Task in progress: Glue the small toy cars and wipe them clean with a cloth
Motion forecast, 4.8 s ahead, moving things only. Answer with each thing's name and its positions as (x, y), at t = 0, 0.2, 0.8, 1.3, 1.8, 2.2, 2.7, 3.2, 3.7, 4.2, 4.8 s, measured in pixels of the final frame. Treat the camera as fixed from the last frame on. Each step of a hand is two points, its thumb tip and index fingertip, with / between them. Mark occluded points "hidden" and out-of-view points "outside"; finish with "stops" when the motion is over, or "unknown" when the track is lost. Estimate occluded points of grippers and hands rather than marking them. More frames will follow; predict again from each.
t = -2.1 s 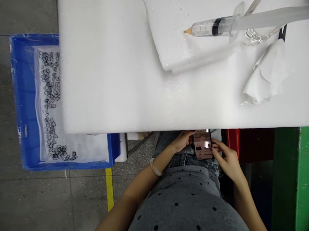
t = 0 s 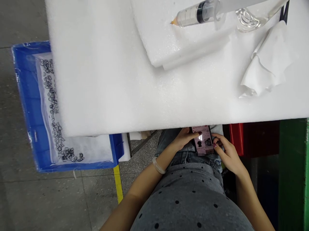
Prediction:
left hand: (201, 134)/(202, 129) (198, 134)/(201, 130) (195, 138)/(199, 132) (194, 139)/(200, 132) (194, 138)/(200, 132) (201, 131)/(202, 128) (199, 134)/(201, 129) (196, 132)/(197, 130) (196, 132)/(197, 130) (199, 136)/(199, 129) (198, 130)/(198, 129)
right hand: (214, 144)/(210, 136) (214, 148)/(211, 136) (213, 143)/(211, 132) (211, 140)/(211, 125) (213, 138)/(212, 126) (212, 138)/(211, 126) (212, 138)/(211, 125) (208, 135)/(209, 125) (208, 137)/(210, 126) (203, 143)/(208, 126) (205, 143)/(208, 125)

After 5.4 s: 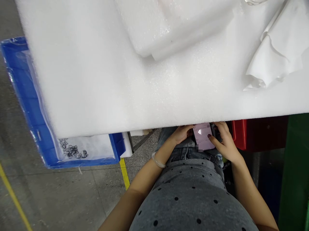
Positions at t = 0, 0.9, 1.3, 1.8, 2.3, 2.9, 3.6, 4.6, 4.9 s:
left hand: (197, 125)/(199, 122) (199, 131)/(200, 125) (196, 123)/(199, 119) (196, 123)/(198, 120) (196, 123)/(198, 121) (195, 123)/(198, 122) (195, 123)/(198, 122) (194, 119)/(197, 123) (195, 119)/(200, 121)
right hand: (209, 134)/(210, 121) (210, 137)/(210, 121) (212, 136)/(210, 121) (209, 137)/(210, 120) (212, 139)/(210, 121) (213, 137)/(210, 121) (213, 136)/(209, 121) (208, 138)/(209, 120) (200, 137)/(209, 119)

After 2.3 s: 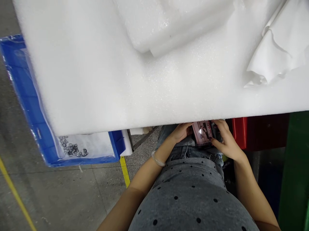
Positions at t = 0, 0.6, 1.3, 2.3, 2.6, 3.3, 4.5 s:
left hand: (196, 121)/(199, 119) (195, 121)/(198, 120) (195, 122)/(198, 121) (194, 118)/(197, 122) (195, 118)/(200, 120) (189, 116)/(198, 120) (195, 122)/(198, 121)
right hand: (212, 137)/(211, 119) (213, 135)/(210, 119) (213, 135)/(209, 119) (208, 136)/(209, 119) (200, 136)/(209, 117) (204, 127)/(208, 126) (213, 127)/(210, 119)

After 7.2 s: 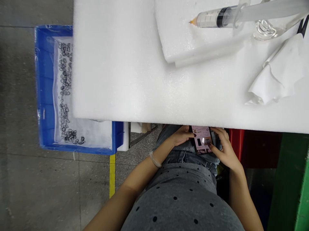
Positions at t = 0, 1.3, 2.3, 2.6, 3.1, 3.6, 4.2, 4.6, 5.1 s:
left hand: (198, 137)/(201, 131) (199, 133)/(201, 130) (200, 136)/(201, 131) (199, 130)/(200, 129) (199, 133)/(199, 131) (202, 136)/(203, 129) (199, 135)/(202, 131) stops
right hand: (210, 144)/(210, 129) (210, 142)/(210, 129) (211, 140)/(210, 129) (212, 140)/(210, 129) (212, 139)/(210, 130) (211, 139)/(211, 130) (211, 137)/(210, 131) (207, 127)/(211, 124) (212, 142)/(214, 128)

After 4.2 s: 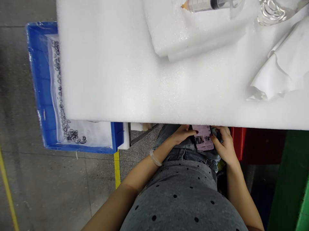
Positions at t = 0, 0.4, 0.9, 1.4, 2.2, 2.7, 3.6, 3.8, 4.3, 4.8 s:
left hand: (198, 133)/(202, 128) (199, 134)/(201, 129) (198, 135)/(204, 126) (197, 135)/(202, 125) (203, 142)/(202, 119) (200, 136)/(201, 119) (201, 138)/(201, 118) (200, 136)/(200, 116) (202, 146)/(200, 118) (203, 142)/(201, 119)
right hand: (211, 134)/(211, 128) (207, 124)/(211, 121) (212, 140)/(215, 126) (207, 143)/(215, 125) (210, 140)/(213, 125) (208, 139)/(213, 125) (210, 141)/(213, 125) (208, 142)/(214, 126) (206, 142)/(214, 124) (208, 141)/(214, 125)

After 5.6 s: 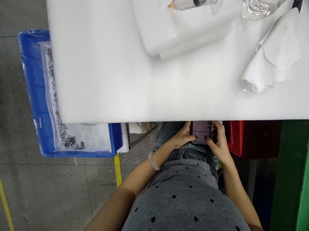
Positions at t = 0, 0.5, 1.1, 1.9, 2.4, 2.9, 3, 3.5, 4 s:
black smartphone: (201, 132) (201, 131) (201, 132) (201, 132) (201, 131) (201, 131) (201, 131) (201, 131) (209, 133)
left hand: (200, 137)/(198, 117) (200, 137)/(197, 116) (200, 138)/(198, 117) (199, 138)/(197, 117) (200, 139)/(197, 116) (202, 142)/(195, 113) (202, 142)/(196, 114) (202, 143)/(197, 116) (203, 161)/(209, 124)
right hand: (207, 136)/(211, 121) (208, 130)/(211, 121) (212, 127)/(212, 126) (212, 129)/(212, 126) (213, 122)/(209, 122) (207, 126)/(211, 114) (207, 126)/(211, 114) (210, 129)/(211, 124) (201, 136)/(213, 121)

